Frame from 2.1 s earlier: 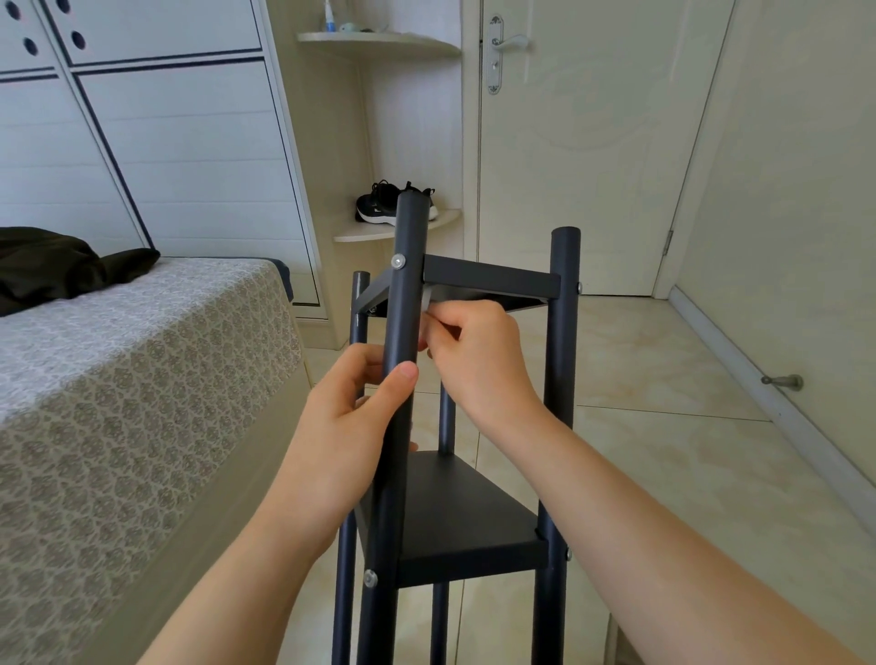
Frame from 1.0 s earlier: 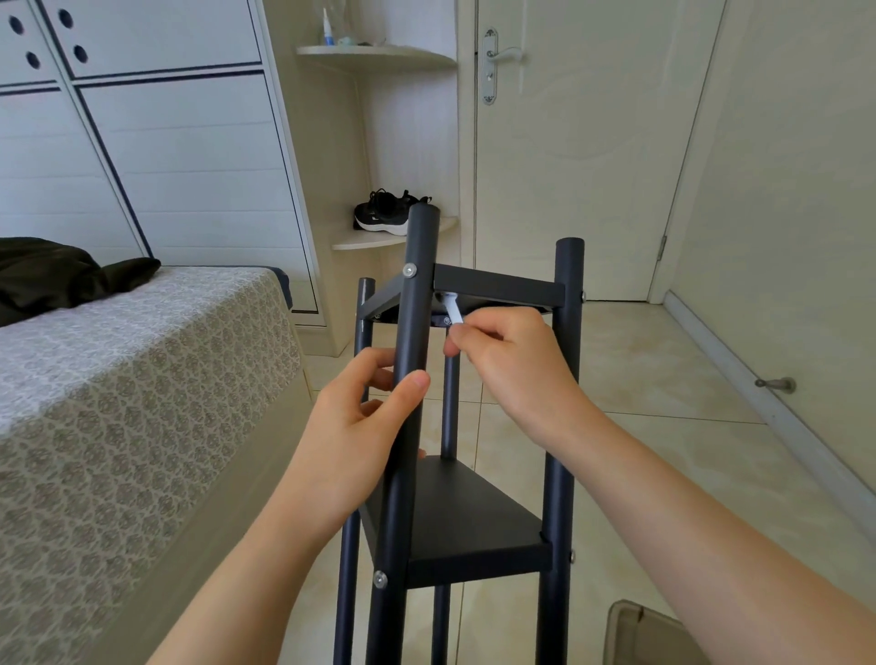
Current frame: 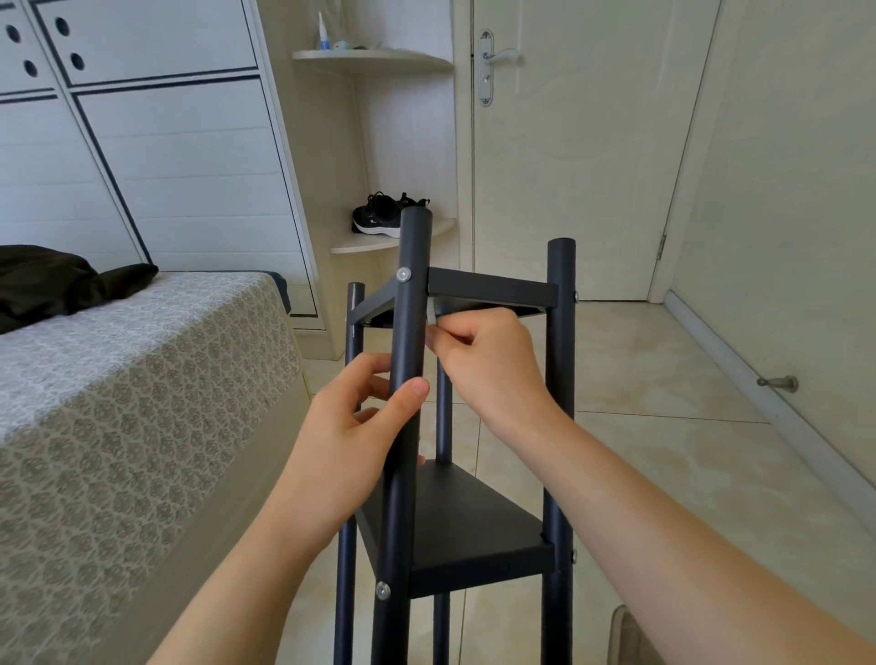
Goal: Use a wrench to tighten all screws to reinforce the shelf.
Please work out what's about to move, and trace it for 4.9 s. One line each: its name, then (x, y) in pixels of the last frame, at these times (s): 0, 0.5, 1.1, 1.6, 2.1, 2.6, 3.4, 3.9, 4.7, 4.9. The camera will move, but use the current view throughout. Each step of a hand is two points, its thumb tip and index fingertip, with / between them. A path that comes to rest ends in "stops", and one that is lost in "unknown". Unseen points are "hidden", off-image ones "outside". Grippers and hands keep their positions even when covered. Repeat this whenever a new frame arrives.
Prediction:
black metal shelf rack: (458, 518) (444, 517) (435, 517) (447, 520) (450, 519) stops
small silver wrench: (431, 315) (407, 312) (422, 318) (429, 315) (417, 313) (414, 310) (435, 321) (426, 316) (424, 314) (446, 324)
left hand: (423, 385)/(421, 369) (399, 386)/(406, 375) (388, 382)/(392, 375) (405, 390)/(409, 379) (407, 390)/(410, 375) (407, 397)/(409, 387) (412, 398)/(410, 382) (412, 398)/(410, 383) (417, 399)/(417, 384) (413, 392)/(411, 379)
right hand: (423, 322)/(431, 363) (402, 319)/(392, 349) (421, 331)/(416, 361) (428, 324)/(413, 342) (406, 321)/(394, 348) (405, 317)/(399, 345) (427, 334)/(420, 357) (416, 322)/(428, 366) (416, 323)/(405, 346) (440, 342)/(426, 358)

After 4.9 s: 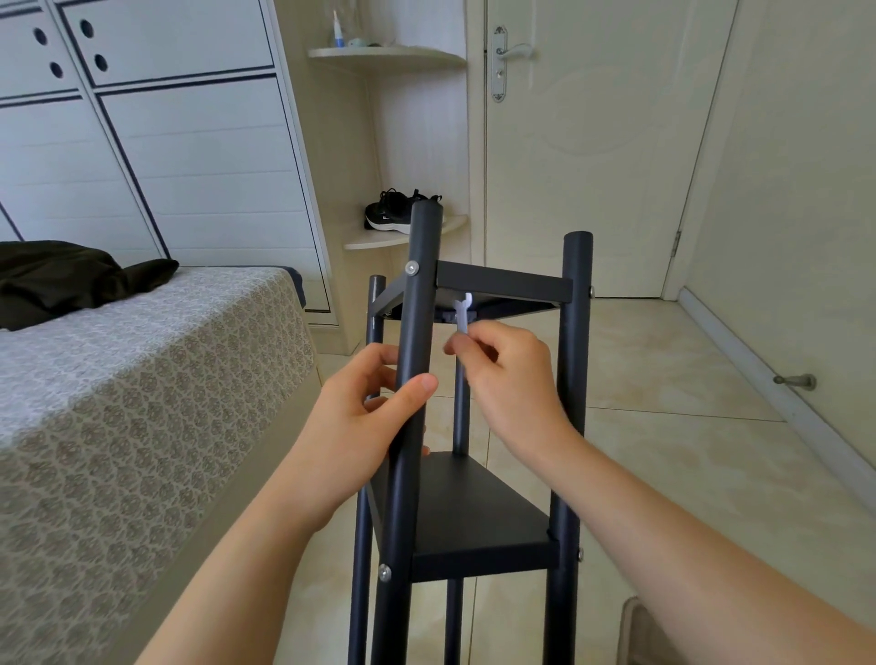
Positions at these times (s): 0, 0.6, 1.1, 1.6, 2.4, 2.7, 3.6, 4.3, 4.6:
black metal shelf rack: (468, 510) (456, 507) (459, 505) (449, 496) (471, 484) (472, 480) (474, 456) (477, 476) (482, 480)
small silver wrench: (463, 317) (562, 327) (554, 322) (540, 316) (546, 316) (546, 321) (470, 300) stops
left hand: (431, 380)/(428, 369) (415, 370)/(411, 359) (408, 369)/(412, 355) (382, 357)/(392, 353) (392, 354)/(407, 348) (395, 356)/(410, 349) (465, 367)/(466, 355) (464, 378)/(465, 357) (457, 379)/(452, 359)
right hand: (456, 334)/(442, 350) (565, 349)/(554, 375) (541, 347)/(526, 355) (527, 340)/(510, 344) (537, 340)/(520, 346) (536, 347)/(521, 356) (465, 321)/(438, 335) stops

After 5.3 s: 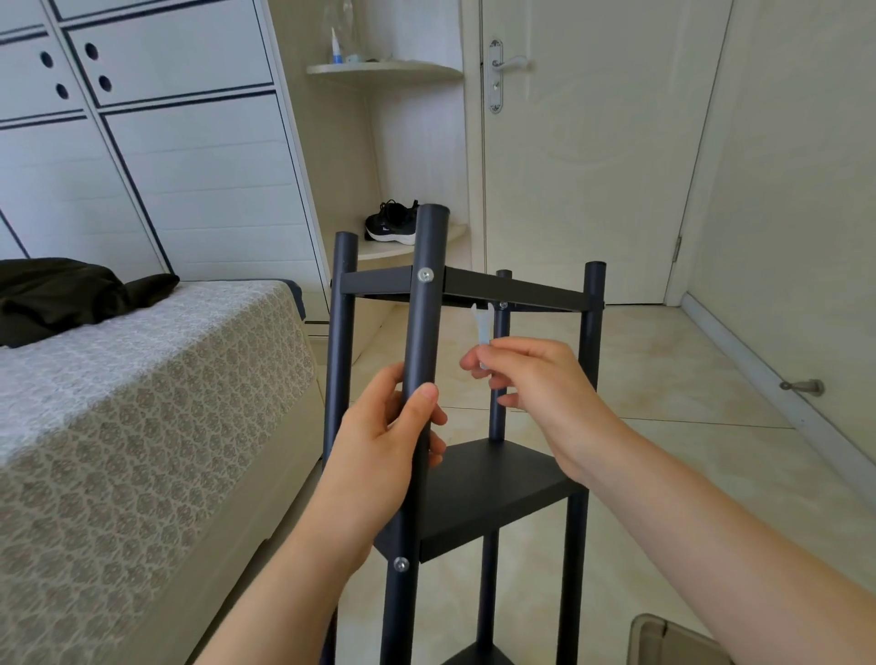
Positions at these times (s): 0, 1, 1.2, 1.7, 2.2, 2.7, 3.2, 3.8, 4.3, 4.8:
black metal shelf rack: (472, 491) (448, 481) (446, 482) (441, 484) (443, 488) (445, 483) (449, 481) (441, 482) stops
small silver wrench: (483, 329) (427, 309) (420, 307) (413, 309) (421, 307) (436, 307) (427, 312) (409, 306) (404, 299) (412, 302)
left hand: (430, 383)/(437, 369) (396, 379)/(387, 337) (394, 380)/(387, 336) (396, 384)/(384, 337) (396, 388)/(391, 339) (399, 384)/(396, 335) (395, 385)/(387, 332) (391, 376)/(385, 330) (389, 380)/(383, 332) (395, 376)/(391, 328)
right hand: (478, 349)/(455, 361) (424, 315)/(402, 332) (414, 313)/(411, 347) (405, 315)/(397, 339) (408, 310)/(402, 316) (430, 316)/(415, 326) (425, 322)/(407, 335) (401, 311)/(389, 331) (394, 304)/(385, 329) (408, 313)/(396, 329)

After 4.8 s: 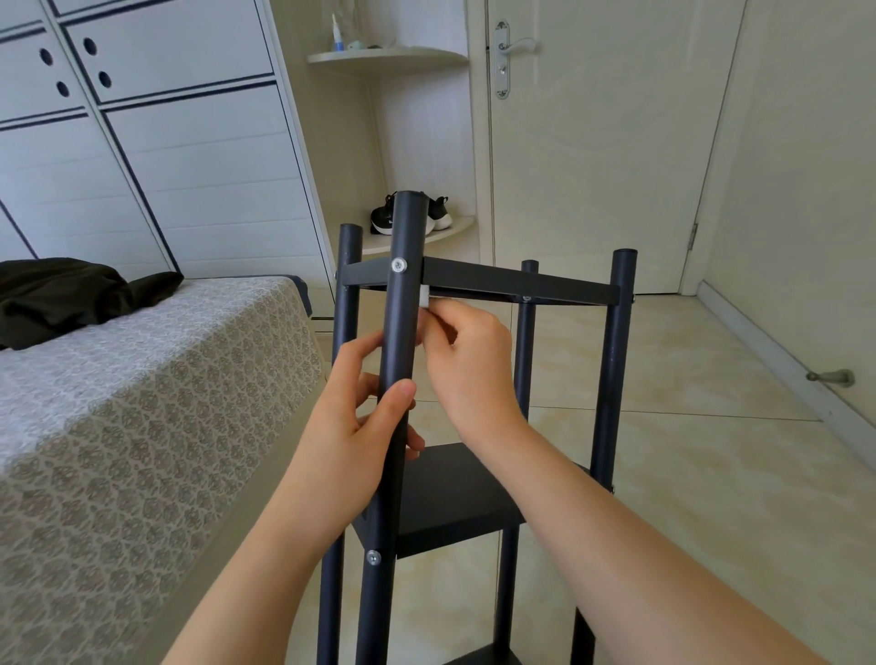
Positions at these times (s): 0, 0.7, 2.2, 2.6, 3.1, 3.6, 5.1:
black metal shelf rack: (463, 494) (485, 494) (464, 494) (478, 489) (501, 510) (493, 497) (482, 508)
small silver wrench: (424, 298) (450, 303) (422, 299) (482, 330) (609, 368) (620, 362) (563, 323)
left hand: (409, 378)/(403, 327) (416, 376)/(408, 326) (405, 380)/(399, 333) (417, 382)/(399, 324) (451, 433)/(428, 331) (406, 404)/(379, 321) (335, 420)/(300, 362)
right hand: (421, 309)/(407, 327) (448, 314)/(435, 334) (416, 306)/(406, 313) (486, 347)/(473, 363) (611, 384)/(605, 386) (616, 378)/(606, 379) (563, 343)/(550, 339)

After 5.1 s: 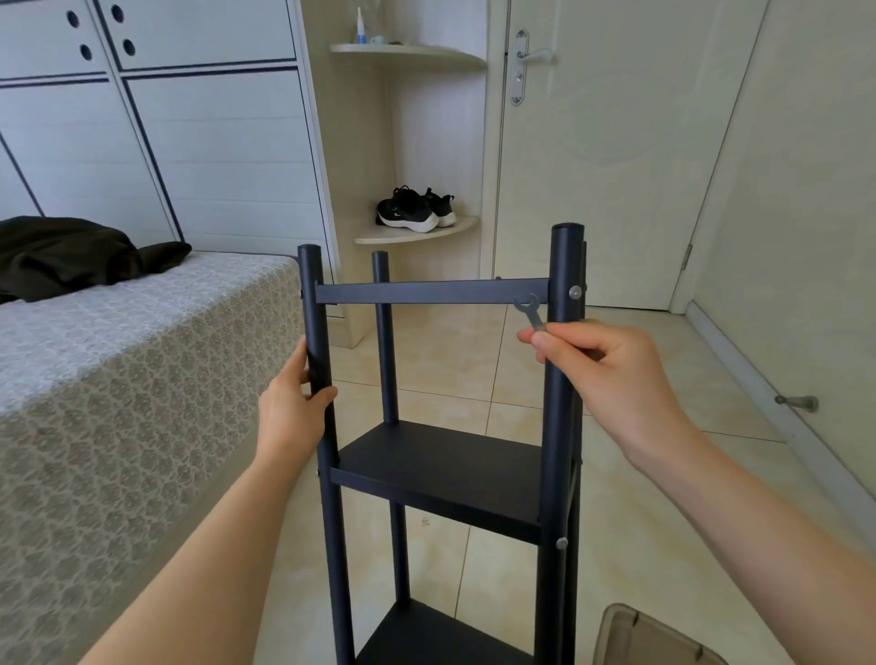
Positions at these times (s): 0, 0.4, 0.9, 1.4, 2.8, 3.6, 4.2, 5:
small silver wrench: (534, 315) (555, 303) (516, 285) (500, 270) (440, 305) (426, 291) (428, 294) (436, 291)
left hand: (328, 389)/(301, 333) (328, 386)/(297, 324) (471, 382)/(484, 382) (504, 390)/(512, 407) (397, 354)/(415, 367) (394, 356)/(422, 361) (393, 361)/(422, 363) (405, 363)/(433, 366)
right hand: (533, 333)/(521, 328) (549, 321)/(530, 314) (508, 309)/(486, 301) (495, 296)/(476, 293) (440, 326)/(426, 337) (425, 301)/(415, 325) (422, 302)/(425, 327) (431, 299)/(418, 321)

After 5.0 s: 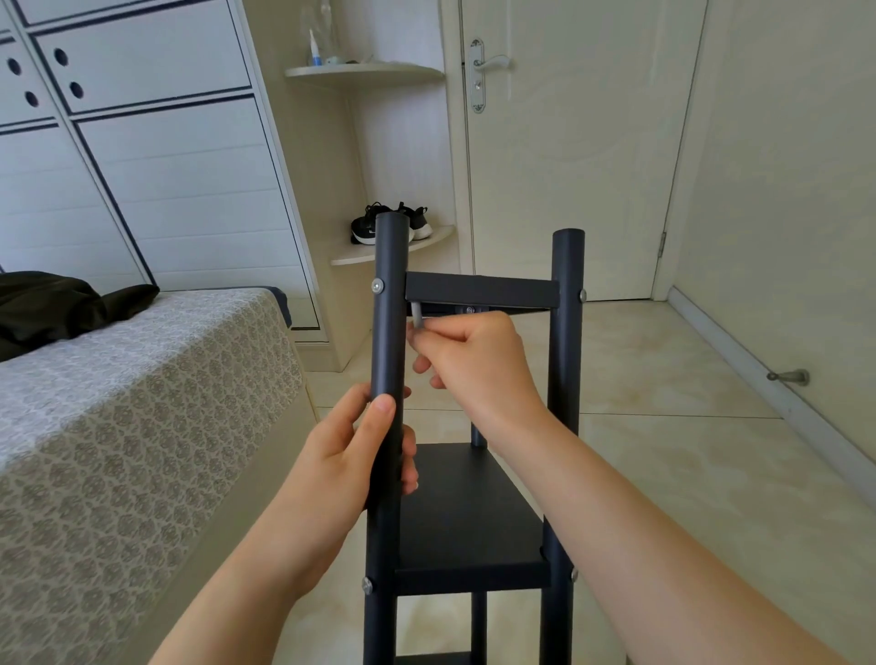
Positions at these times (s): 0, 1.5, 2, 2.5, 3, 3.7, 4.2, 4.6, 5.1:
black metal shelf rack: (460, 510) (459, 512) (465, 511) (471, 514) (471, 516) (461, 519) (476, 517) (485, 518) (476, 516)
small silver wrench: (416, 315) (422, 317) (423, 319) (431, 319) (432, 314) (422, 311) (440, 323) (451, 317) (426, 314)
left hand: (390, 400)/(422, 397) (387, 397)/(409, 401) (398, 399)/(424, 391) (405, 400)/(431, 391) (404, 402)/(433, 393) (401, 408)/(427, 404) (412, 407)/(433, 406) (425, 404)/(436, 401) (417, 401)/(433, 400)
right hand: (412, 324)/(401, 349) (415, 329)/(418, 363) (417, 331)/(433, 378) (426, 325)/(441, 369) (422, 321)/(432, 358) (415, 317)/(417, 335) (432, 340)/(450, 384) (447, 329)/(461, 374) (419, 324)/(415, 359)

